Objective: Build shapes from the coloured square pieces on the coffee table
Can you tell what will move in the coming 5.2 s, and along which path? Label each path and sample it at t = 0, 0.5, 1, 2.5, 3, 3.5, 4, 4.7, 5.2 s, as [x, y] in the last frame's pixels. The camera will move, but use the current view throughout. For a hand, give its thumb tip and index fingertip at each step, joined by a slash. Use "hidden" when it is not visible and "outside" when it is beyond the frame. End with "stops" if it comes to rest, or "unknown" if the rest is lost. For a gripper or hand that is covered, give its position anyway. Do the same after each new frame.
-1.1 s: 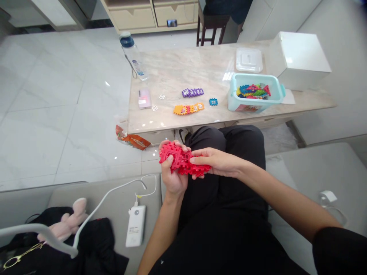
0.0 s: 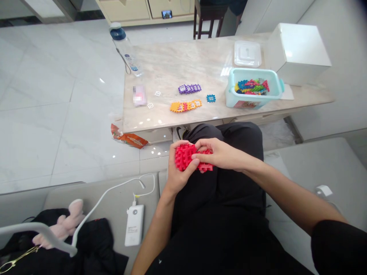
bunch of red square pieces: [189, 157] [177, 151] [183, 156] [176, 162] [173, 163] [174, 163] [178, 158] stops
left hand: [197, 160]/[187, 145] [182, 150]/[175, 143] [185, 154]/[183, 145] [171, 153]/[175, 149] [167, 152]/[168, 146] [162, 153]/[171, 149] [173, 146]/[179, 144] [167, 148]/[173, 146] [167, 152]/[173, 147]
right hand: [189, 161]/[194, 157] [203, 147]/[207, 139] [196, 163]/[185, 157] [180, 169]/[169, 161] [181, 166]/[167, 158] [186, 164]/[173, 156] [188, 161]/[175, 152] [186, 167]/[177, 154] [182, 164]/[171, 154]

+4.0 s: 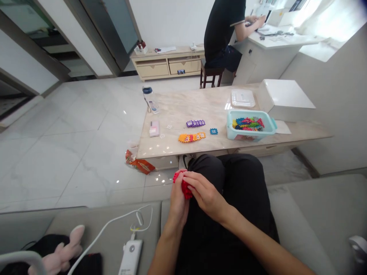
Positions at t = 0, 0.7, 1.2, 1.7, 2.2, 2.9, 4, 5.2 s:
bunch of red square pieces: [183, 184] [181, 184] [181, 183] [186, 184] [192, 180] [186, 181] [184, 181] [189, 185]
left hand: [180, 172]/[185, 171] [174, 174]/[180, 173] [174, 177]/[180, 174] [175, 177]/[182, 174] [184, 170]/[191, 168] [184, 172]/[190, 169] [179, 172]/[179, 166] [188, 176]/[191, 171]
right hand: [192, 187]/[181, 178] [190, 193]/[182, 180] [186, 190]/[178, 179] [193, 186]/[185, 174] [200, 171]/[190, 167] [193, 181]/[183, 172] [198, 201]/[187, 184] [197, 187]/[190, 171]

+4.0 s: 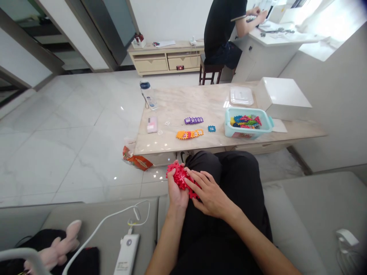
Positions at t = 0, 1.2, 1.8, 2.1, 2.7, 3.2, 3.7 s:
bunch of red square pieces: [181, 177] [186, 182] [194, 195] [194, 205] [191, 211] [189, 203] [190, 205]
left hand: [176, 169]/[177, 163] [185, 172]/[188, 168] [203, 189]/[202, 178] [201, 203]/[200, 188] [201, 214]/[202, 193] [193, 198]/[196, 186] unknown
right hand: [194, 197]/[184, 180] [193, 184]/[187, 168] [190, 207]/[184, 181] [189, 213]/[180, 193] [184, 224]/[178, 206] [187, 212]/[176, 199] [183, 219]/[178, 200]

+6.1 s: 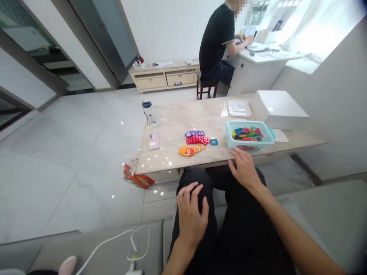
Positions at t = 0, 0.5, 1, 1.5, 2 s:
left hand: [202, 199]/[202, 186] [205, 201]/[194, 181] [202, 207]/[186, 187] [191, 184]/[179, 167] [194, 186]/[182, 169]
right hand: [229, 162]/[227, 152] [230, 209]/[225, 193] [250, 209]/[244, 197] [196, 156]/[189, 148] [196, 155]/[193, 149]

